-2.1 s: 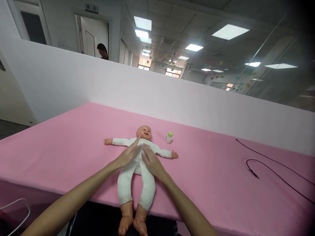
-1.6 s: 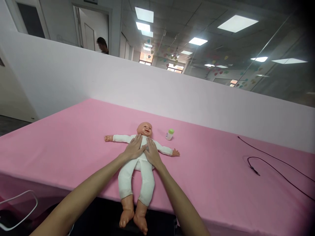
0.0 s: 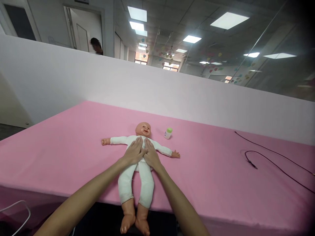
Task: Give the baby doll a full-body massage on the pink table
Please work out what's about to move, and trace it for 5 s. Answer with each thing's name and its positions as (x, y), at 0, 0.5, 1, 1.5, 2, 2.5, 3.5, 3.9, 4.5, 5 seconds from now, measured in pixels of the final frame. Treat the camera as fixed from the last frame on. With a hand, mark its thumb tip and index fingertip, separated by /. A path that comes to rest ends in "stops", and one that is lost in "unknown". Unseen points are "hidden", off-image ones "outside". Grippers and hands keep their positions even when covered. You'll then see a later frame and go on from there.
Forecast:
left hand: (147, 149)/(144, 139) (137, 153)/(133, 142) (145, 146)/(140, 137) (148, 143)/(145, 135) (162, 125)/(169, 128) (166, 131)/(172, 135) outside/(133, 218) (123, 227)/(126, 214) (112, 170)/(113, 168) (118, 172)/(120, 168)
right hand: (142, 148)/(144, 138) (145, 156)/(150, 147) (144, 147)/(147, 139) (163, 144)/(160, 145) (173, 135)/(171, 128) (159, 136)/(161, 126) (175, 152)/(176, 154) (173, 154)/(173, 156) (172, 134)/(172, 137) (164, 131)/(166, 137)

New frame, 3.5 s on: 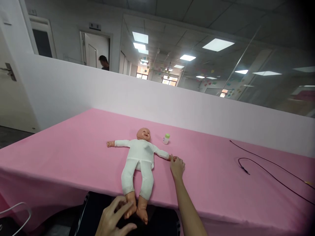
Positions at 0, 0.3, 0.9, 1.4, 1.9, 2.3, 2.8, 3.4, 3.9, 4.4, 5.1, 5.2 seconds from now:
left hand: (134, 220)/(135, 201) (127, 210)/(130, 199) (119, 163)/(119, 162) (124, 165)/(125, 163) (117, 171)/(118, 166) (137, 150)/(137, 147) (107, 186)/(107, 180) (133, 150)/(133, 148) (110, 191)/(109, 184) (139, 145)/(139, 144) (115, 182)/(114, 176) (121, 166)/(121, 163)
right hand: (172, 154)/(173, 157) (170, 156)/(171, 158) (169, 137)/(169, 140) (162, 135)/(164, 140) (164, 137)/(163, 141) (152, 142)/(153, 148) (169, 140)/(170, 145) (154, 140)/(155, 145) (167, 138)/(168, 143) (146, 150)/(147, 155) (167, 135)/(167, 140) (161, 133)/(161, 137)

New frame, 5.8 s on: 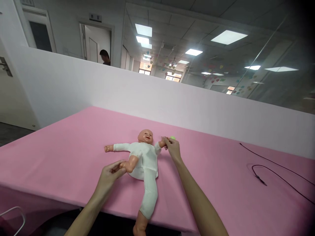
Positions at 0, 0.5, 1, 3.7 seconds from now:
left hand: (126, 168)/(127, 162) (113, 187)/(114, 179) (133, 157)/(134, 154) (113, 147)/(111, 146)
right hand: (163, 138)/(162, 143) (170, 141)/(170, 147) (152, 150)/(152, 155) unknown

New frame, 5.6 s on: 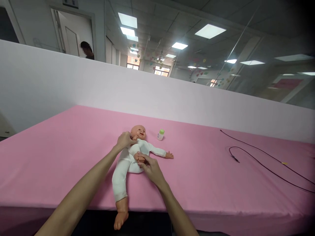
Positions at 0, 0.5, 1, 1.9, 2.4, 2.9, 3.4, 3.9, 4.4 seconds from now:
left hand: (137, 140)/(130, 143) (110, 140)/(105, 144) (136, 141)/(129, 143) (123, 136)/(115, 139) (129, 140)/(120, 140) (114, 140)/(104, 144) (136, 141)/(129, 141) (110, 144)/(103, 148) (136, 142)/(130, 141)
right hand: (139, 163)/(136, 154) (162, 201)/(158, 188) (140, 166)/(137, 156) (153, 177)/(150, 164) (146, 169)/(144, 159) (157, 192)/(154, 180) (138, 166)/(135, 157) (158, 204)/(154, 192) (134, 166)/(130, 159)

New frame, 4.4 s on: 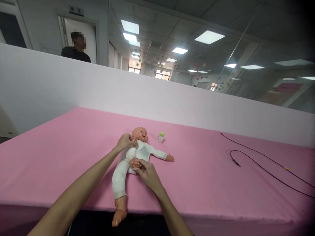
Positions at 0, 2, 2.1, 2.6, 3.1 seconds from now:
left hand: (137, 143)/(131, 143) (111, 136)/(107, 134) (114, 135)/(110, 132) (139, 130)/(134, 127) (142, 134)/(131, 127)

